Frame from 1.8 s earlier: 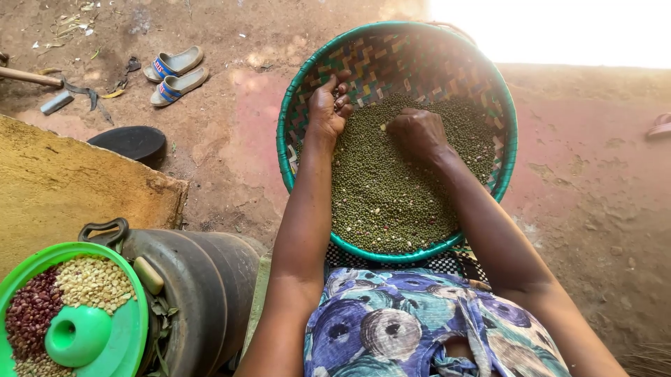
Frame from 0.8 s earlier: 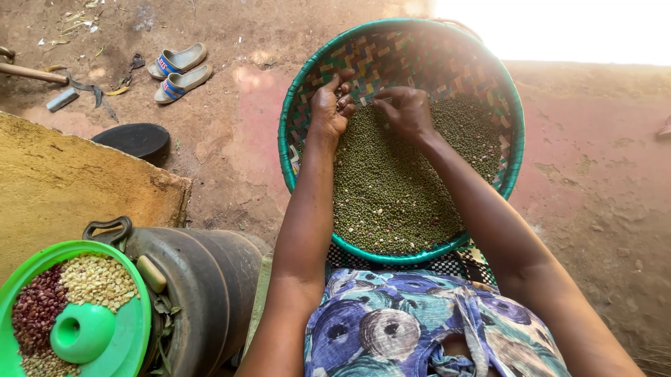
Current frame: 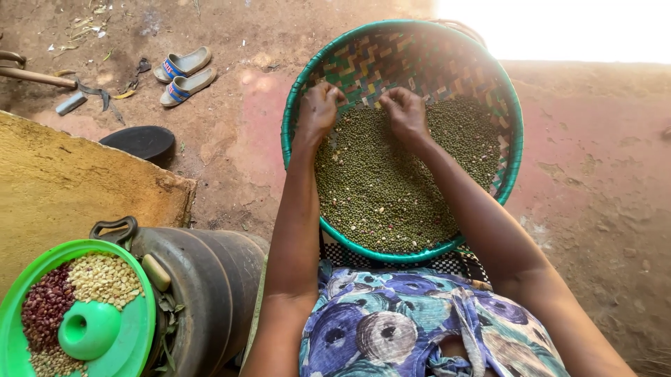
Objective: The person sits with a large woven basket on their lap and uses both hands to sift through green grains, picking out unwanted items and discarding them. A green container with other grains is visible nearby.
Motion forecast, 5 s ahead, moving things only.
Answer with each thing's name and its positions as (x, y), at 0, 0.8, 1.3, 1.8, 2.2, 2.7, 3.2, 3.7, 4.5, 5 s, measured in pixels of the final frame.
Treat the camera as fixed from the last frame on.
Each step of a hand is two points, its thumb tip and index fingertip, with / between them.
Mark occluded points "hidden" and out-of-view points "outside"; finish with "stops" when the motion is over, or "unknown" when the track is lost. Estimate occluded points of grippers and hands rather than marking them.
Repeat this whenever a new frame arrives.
left hand: (335, 87)/(344, 94) (345, 104)/(345, 102) (320, 72)/(332, 96) (336, 101)/(334, 104) (325, 91)/(326, 106) stops
right hand: (382, 98)/(380, 98) (356, 121)/(356, 112) (387, 97)/(387, 94) (354, 121)/(352, 115) (348, 121)/(344, 117) (345, 119)/(344, 118) (370, 102)/(365, 97) (359, 119)/(362, 120) (353, 125)/(355, 120) (340, 125)/(341, 120)

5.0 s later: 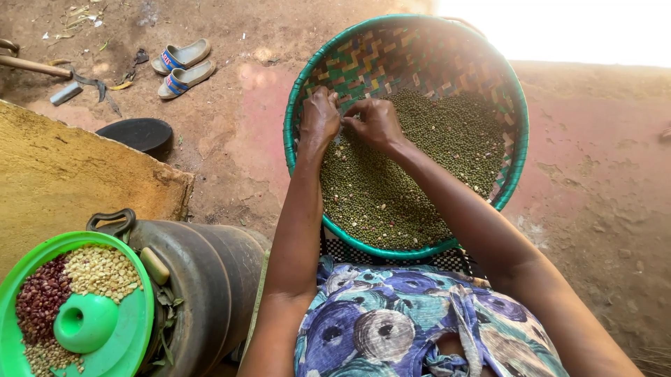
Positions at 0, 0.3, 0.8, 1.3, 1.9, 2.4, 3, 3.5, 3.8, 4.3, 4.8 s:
handful of pale picked-out grains: hidden hidden (413, 113) (391, 117) (426, 116) (432, 114) (441, 111) (415, 116) (382, 109) (371, 107) (361, 100)
left hand: (330, 88)/(333, 102) (334, 83)/(339, 99) (398, 79)/(421, 89) (387, 93)/(399, 93) (417, 94)/(420, 92) (438, 93)/(424, 57) (395, 97)/(394, 82) (401, 92)/(420, 77) (372, 92)/(385, 86) (356, 86)/(371, 82) (341, 81)/(364, 74)
right hand: (343, 121)/(343, 116) (340, 123)/(341, 121) (462, 60)/(442, 47) (441, 89)/(431, 71) (447, 89)/(431, 78) (443, 88)/(425, 72) (472, 70)/(447, 48) (462, 61)/(429, 43) (434, 171)/(452, 134) (362, 162)/(355, 146) (380, 184)/(386, 153)

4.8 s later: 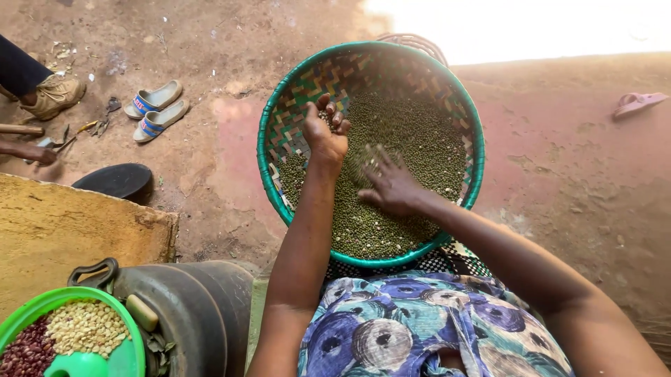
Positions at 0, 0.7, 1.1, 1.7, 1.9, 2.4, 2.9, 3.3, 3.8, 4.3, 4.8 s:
left hand: (306, 105)/(326, 96) (333, 104)/(346, 108) (359, 116)/(361, 120) (365, 117)/(367, 114) (367, 113)/(369, 112) (365, 112)/(376, 118) stops
right hand: (356, 196)/(359, 166) (376, 128)/(377, 125) (380, 127)/(386, 126) (427, 119)/(421, 115) (427, 129)/(420, 128) (423, 145)/(425, 147) (402, 127)/(401, 125) (382, 130)/(384, 127) (411, 121)/(404, 114) (390, 138)/(386, 131) (382, 161)/(378, 153)

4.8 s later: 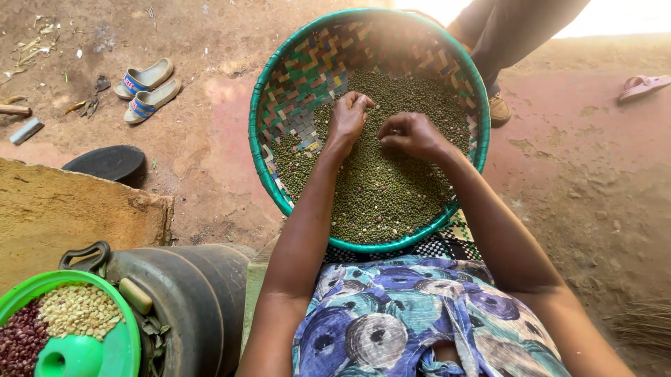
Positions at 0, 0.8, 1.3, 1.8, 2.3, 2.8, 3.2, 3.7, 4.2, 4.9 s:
left hand: (361, 97)/(373, 103) (373, 112)/(379, 121) (376, 110)/(381, 121) (357, 90)/(384, 109) (353, 100)/(364, 99) (343, 92)/(358, 101) (343, 89)/(363, 96) (350, 95)/(366, 91) (347, 89)/(365, 97) (344, 89)/(357, 86)
right hand: (382, 146)/(379, 138) (423, 79)/(419, 71) (415, 81)/(415, 91) (381, 95)/(368, 89) (400, 74)/(393, 87) (395, 60)/(385, 67) (370, 70)/(376, 69) (380, 76)/(384, 78) (361, 100)/(356, 94) (374, 170)/(361, 142)

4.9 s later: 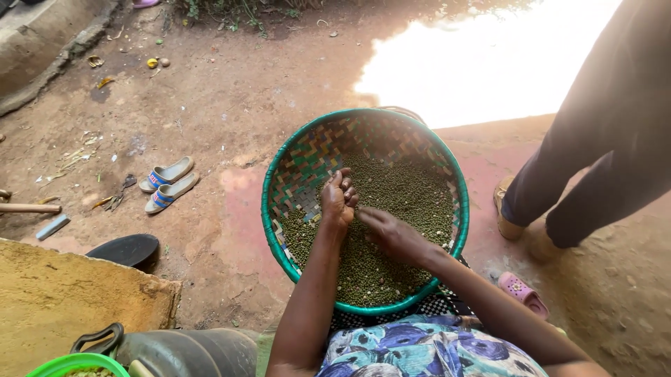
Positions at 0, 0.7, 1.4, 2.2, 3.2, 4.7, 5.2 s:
left hand: (337, 173)/(348, 170) (324, 168)/(335, 164) (323, 171)/(338, 166) (336, 173)/(348, 171) (347, 174)/(359, 177) (324, 175)/(331, 172) (325, 169)/(337, 170)
right hand: (369, 238)/(355, 214) (364, 209)/(363, 177) (377, 177)/(375, 181) (372, 180)/(376, 181) (381, 169)/(379, 163) (404, 190)/(392, 187) (393, 170)/(392, 168)

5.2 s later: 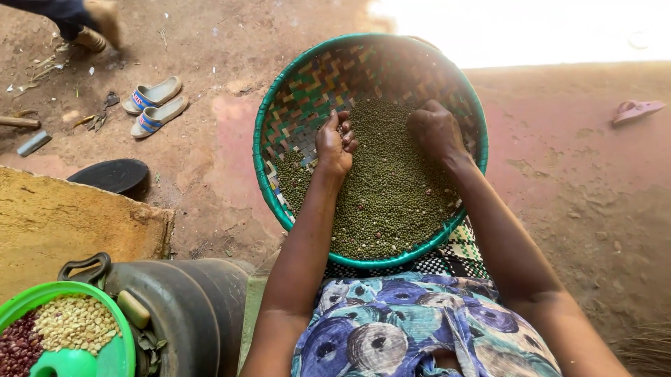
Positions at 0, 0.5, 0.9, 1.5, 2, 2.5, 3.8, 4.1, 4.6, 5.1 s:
left hand: (331, 111)/(346, 114) (334, 113)/(348, 114) (334, 112)/(348, 114) (335, 111)/(349, 111) (335, 113)/(350, 113) (334, 111)/(349, 112) (330, 109)/(345, 110) (340, 111)/(359, 116) (337, 113)/(352, 113) (333, 112)/(346, 110)
right hand: (412, 121)/(411, 118) (412, 108)/(406, 111) (425, 108)/(422, 113) (422, 117)/(422, 123) (395, 119)/(395, 111) (399, 110)/(396, 107) (372, 100)/(367, 99) (375, 87)/(375, 91) (385, 110)/(375, 109) (389, 108)/(386, 106)

